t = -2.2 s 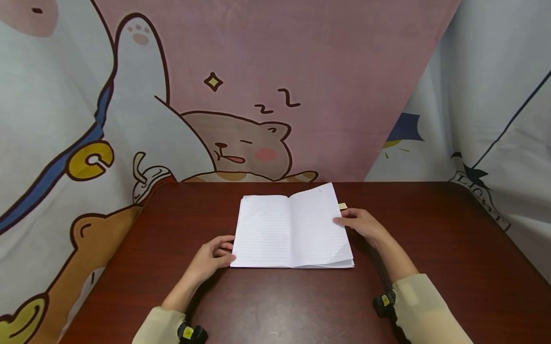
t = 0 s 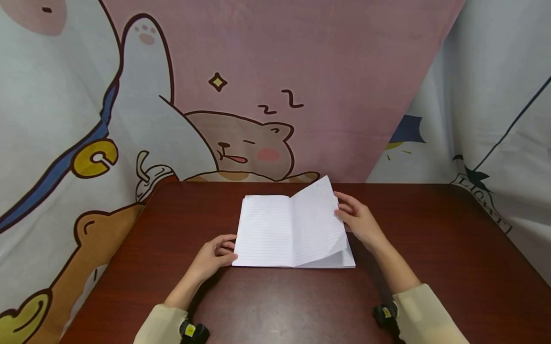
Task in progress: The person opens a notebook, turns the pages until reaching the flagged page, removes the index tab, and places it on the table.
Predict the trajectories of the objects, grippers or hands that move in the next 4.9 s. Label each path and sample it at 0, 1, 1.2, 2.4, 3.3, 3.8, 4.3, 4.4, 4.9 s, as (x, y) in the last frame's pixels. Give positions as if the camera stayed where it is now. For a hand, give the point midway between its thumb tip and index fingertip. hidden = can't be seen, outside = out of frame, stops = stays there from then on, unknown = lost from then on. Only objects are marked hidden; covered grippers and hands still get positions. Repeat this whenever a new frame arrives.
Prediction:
white lined notebook page: (317, 224) (298, 219) (294, 219) (275, 222) (268, 224) (264, 231) stops
right hand: (340, 202) (314, 204) (309, 207) (287, 214) (278, 215) (277, 214) (274, 219) (273, 219) (283, 211)

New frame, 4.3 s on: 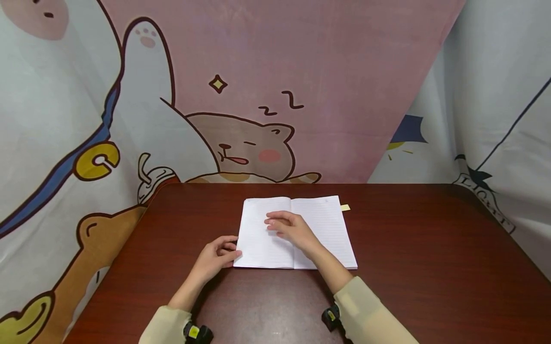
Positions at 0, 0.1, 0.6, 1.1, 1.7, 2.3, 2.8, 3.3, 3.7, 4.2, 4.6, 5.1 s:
right hand: (275, 220) (274, 220) (284, 212) (314, 202) (340, 201) (349, 204) (346, 210) stops

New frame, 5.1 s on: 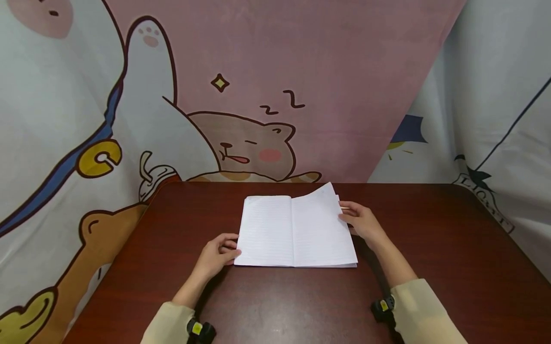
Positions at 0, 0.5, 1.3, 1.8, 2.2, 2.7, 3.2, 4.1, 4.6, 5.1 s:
white lined notebook page: (320, 227) (319, 226) (314, 224) (309, 224) (305, 224) (299, 224) (287, 220) (267, 228) stops
right hand: (345, 209) (341, 207) (334, 203) (323, 209) (317, 214) (311, 217) (308, 220) (297, 228) (295, 232) (302, 224)

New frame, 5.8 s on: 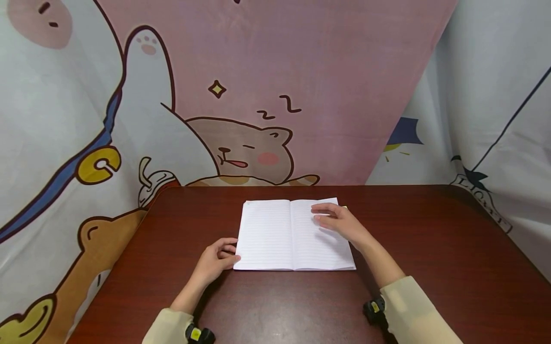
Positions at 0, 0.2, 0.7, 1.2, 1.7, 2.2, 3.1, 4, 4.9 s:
right hand: (320, 215) (324, 212) (336, 206) (345, 204) (346, 208) (345, 210) (344, 213) (345, 209) (340, 210)

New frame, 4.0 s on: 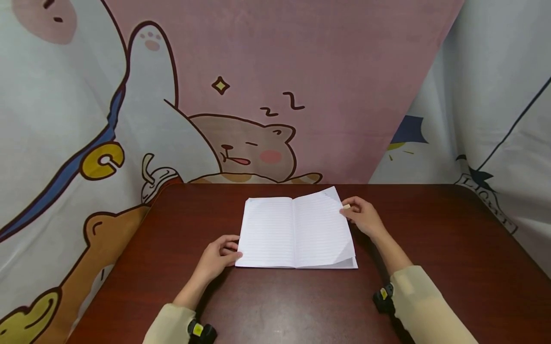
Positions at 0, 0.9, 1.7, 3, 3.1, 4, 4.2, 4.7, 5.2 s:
white lined notebook page: (321, 227) (321, 226) (319, 225) (311, 221) (310, 221) (296, 221) (290, 221) (279, 222) (267, 230)
right hand: (348, 208) (343, 209) (341, 206) (329, 203) (327, 204) (310, 210) (308, 211) (302, 217) (297, 223)

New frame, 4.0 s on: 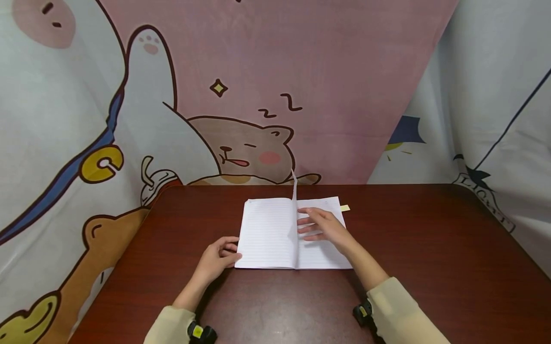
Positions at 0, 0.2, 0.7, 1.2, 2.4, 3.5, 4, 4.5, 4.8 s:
white lined notebook page: (295, 222) (289, 222) (278, 223) (266, 231) stops
right hand: (308, 211) (307, 212) (301, 217) (296, 224) (302, 225) (337, 207) (346, 210) stops

